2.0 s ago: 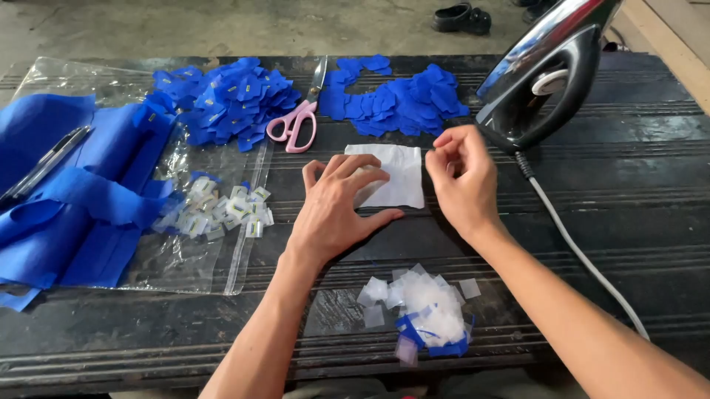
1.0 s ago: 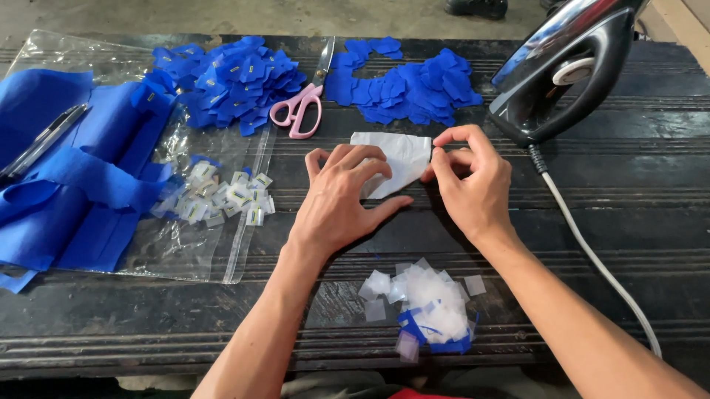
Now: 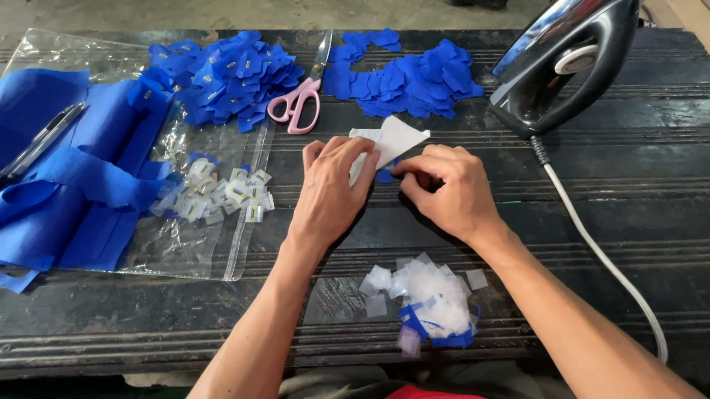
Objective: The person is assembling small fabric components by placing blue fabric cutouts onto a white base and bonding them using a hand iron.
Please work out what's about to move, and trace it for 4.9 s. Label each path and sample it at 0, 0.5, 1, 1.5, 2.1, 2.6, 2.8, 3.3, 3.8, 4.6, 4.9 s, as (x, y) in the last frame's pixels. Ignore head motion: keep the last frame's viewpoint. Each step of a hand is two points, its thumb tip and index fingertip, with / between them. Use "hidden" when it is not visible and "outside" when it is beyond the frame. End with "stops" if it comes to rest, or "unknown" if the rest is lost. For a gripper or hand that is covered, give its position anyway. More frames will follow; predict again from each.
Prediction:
white pressing cloth: (384, 142) (367, 131) (351, 135) (339, 135) (328, 129) stops
clear backing film square: hidden (390, 165) (390, 165) (390, 165) (390, 165) (391, 165) (391, 166) (391, 167) (412, 168) (415, 226) (415, 226)
left hand: (376, 156)/(375, 156) (346, 151)/(354, 145) (331, 160)/(336, 151) (331, 164)/(330, 155) (384, 176)/(380, 155) (386, 178)/(383, 157) (386, 180)/(384, 157) (387, 180)/(384, 158) (386, 179)/(384, 157) (387, 181)/(394, 159) (392, 184)/(390, 133)
right hand: (408, 172)/(396, 173) (407, 172)/(398, 173) (406, 173)/(396, 175) (407, 172)/(396, 175) (393, 169)/(397, 155) (391, 168)/(397, 156) (395, 166)/(398, 156) (395, 164)/(397, 157) (418, 162)/(423, 163) (395, 170)/(397, 130) (394, 161)/(400, 127)

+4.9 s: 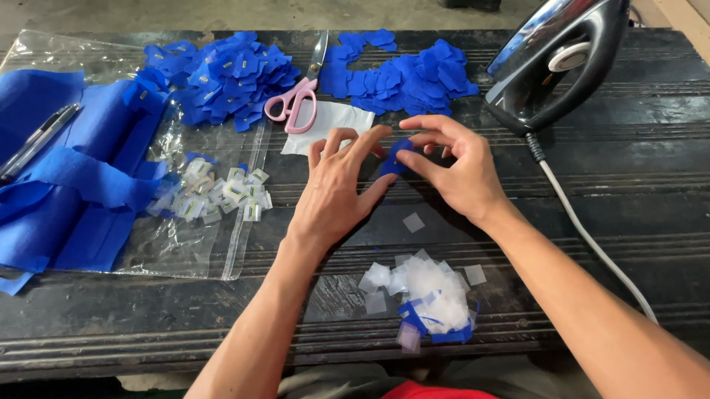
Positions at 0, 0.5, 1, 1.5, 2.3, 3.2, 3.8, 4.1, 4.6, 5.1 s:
left hand: (390, 179)/(389, 129) (398, 165)/(394, 114) (395, 157)/(383, 118) (395, 156)/(382, 118) (399, 158)/(385, 124) (214, 53)/(215, 54) (370, 132)/(373, 118) (364, 142)/(368, 134) stops
right hand: (393, 156)/(398, 123) (400, 151)/(407, 128) (401, 157)/(405, 134) (399, 158)/(403, 133) (398, 158)/(401, 134) (414, 150)/(405, 126) (408, 147)/(399, 138) (420, 126)/(418, 114) (429, 97)/(426, 86) (425, 93)/(425, 85)

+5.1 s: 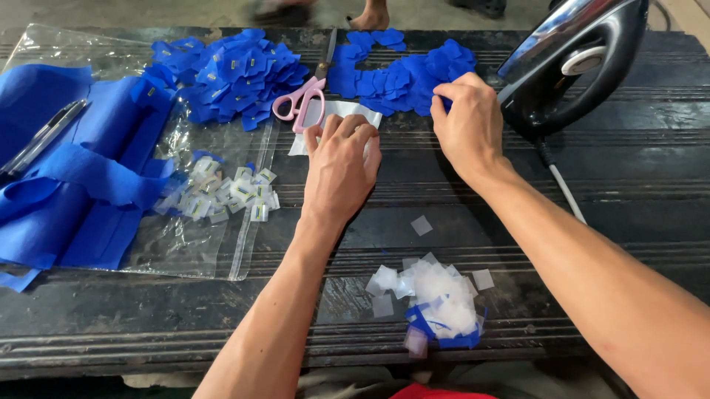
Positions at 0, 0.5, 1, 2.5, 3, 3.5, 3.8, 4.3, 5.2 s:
oval blue fabric cutout: hidden hidden (434, 149) (435, 118) stops
left hand: (373, 140)/(375, 140) (372, 144)/(375, 138) (403, 156)/(405, 140) (406, 172)/(402, 158) (401, 159)/(401, 147) (284, 170)/(266, 157) (278, 177)/(265, 165) (348, 144)/(332, 125) (425, 157)/(417, 138)
right hand: (436, 96)/(436, 87) (427, 128)/(426, 131) (447, 154)/(442, 147) (414, 171)/(414, 158) (417, 163)/(413, 149) (416, 162)/(414, 149) (416, 164)/(412, 150) (416, 160)/(415, 143) (423, 156)/(423, 145)

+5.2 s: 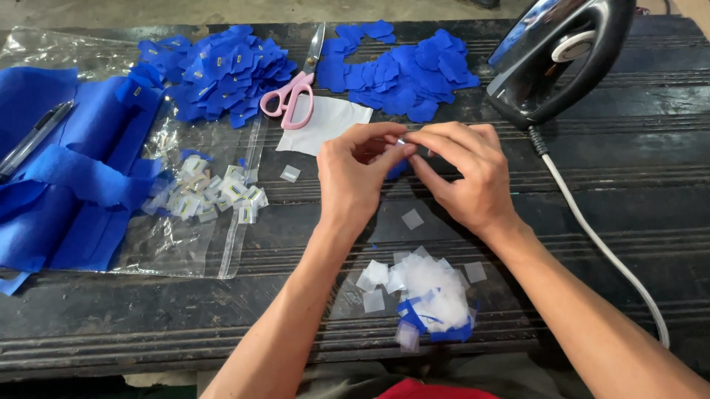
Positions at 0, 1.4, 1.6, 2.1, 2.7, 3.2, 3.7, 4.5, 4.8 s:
left hand: (412, 149)/(403, 130) (408, 140)/(409, 129) (407, 141)/(408, 133) (397, 131)/(401, 127) (387, 153)/(390, 137) (394, 165)/(396, 150) (395, 169)/(395, 156) stops

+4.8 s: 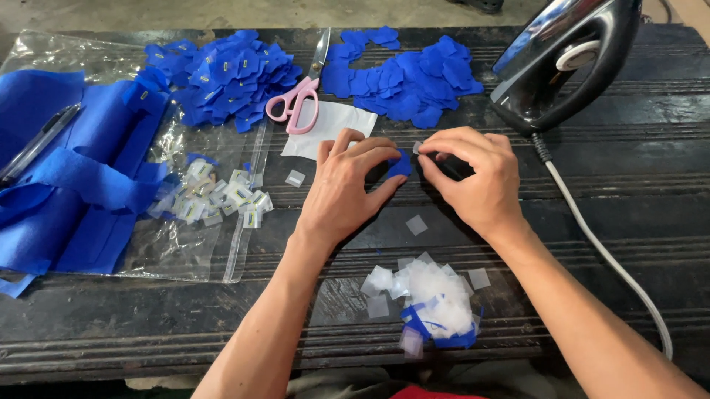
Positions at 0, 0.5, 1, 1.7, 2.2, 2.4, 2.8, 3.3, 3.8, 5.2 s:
clear logo transfer label: (418, 147) (408, 158) (404, 160) (397, 165) stops
left hand: (400, 179)/(400, 158) (397, 175)/(393, 127) (396, 180)/(388, 124) (396, 182)/(387, 120) (396, 182)/(389, 119) (396, 182)/(389, 118) (396, 183)/(391, 121) stops
right hand: (416, 154)/(421, 152) (408, 166)/(410, 160) (404, 167)/(405, 161) (401, 171)/(399, 154) stops

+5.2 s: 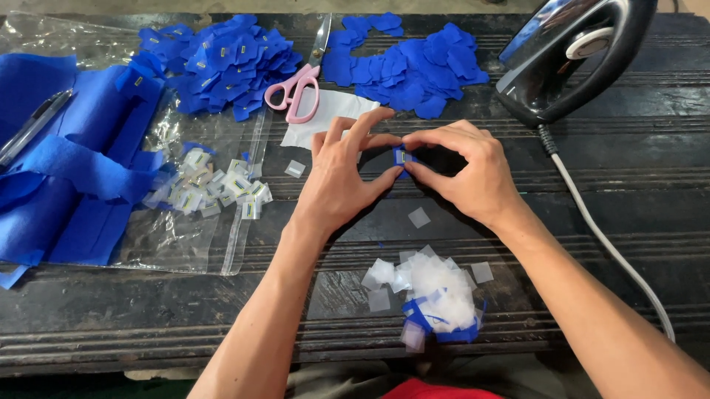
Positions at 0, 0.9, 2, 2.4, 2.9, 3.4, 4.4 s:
white pressing cloth: (328, 116) (328, 116) (339, 122) (339, 121) (351, 107) (374, 134) (411, 151)
left hand: (398, 172)/(394, 113) (398, 174)/(395, 114) (357, 154)/(345, 110) (367, 147)/(353, 128) (354, 137)/(359, 101) (384, 145)/(389, 112) (373, 150)/(368, 144)
right hand: (405, 164)/(405, 140) (406, 164)/(405, 138) (416, 154)/(415, 131) (417, 153)/(418, 133) (428, 136)/(410, 113) (401, 120)/(388, 105) (438, 149)/(444, 133)

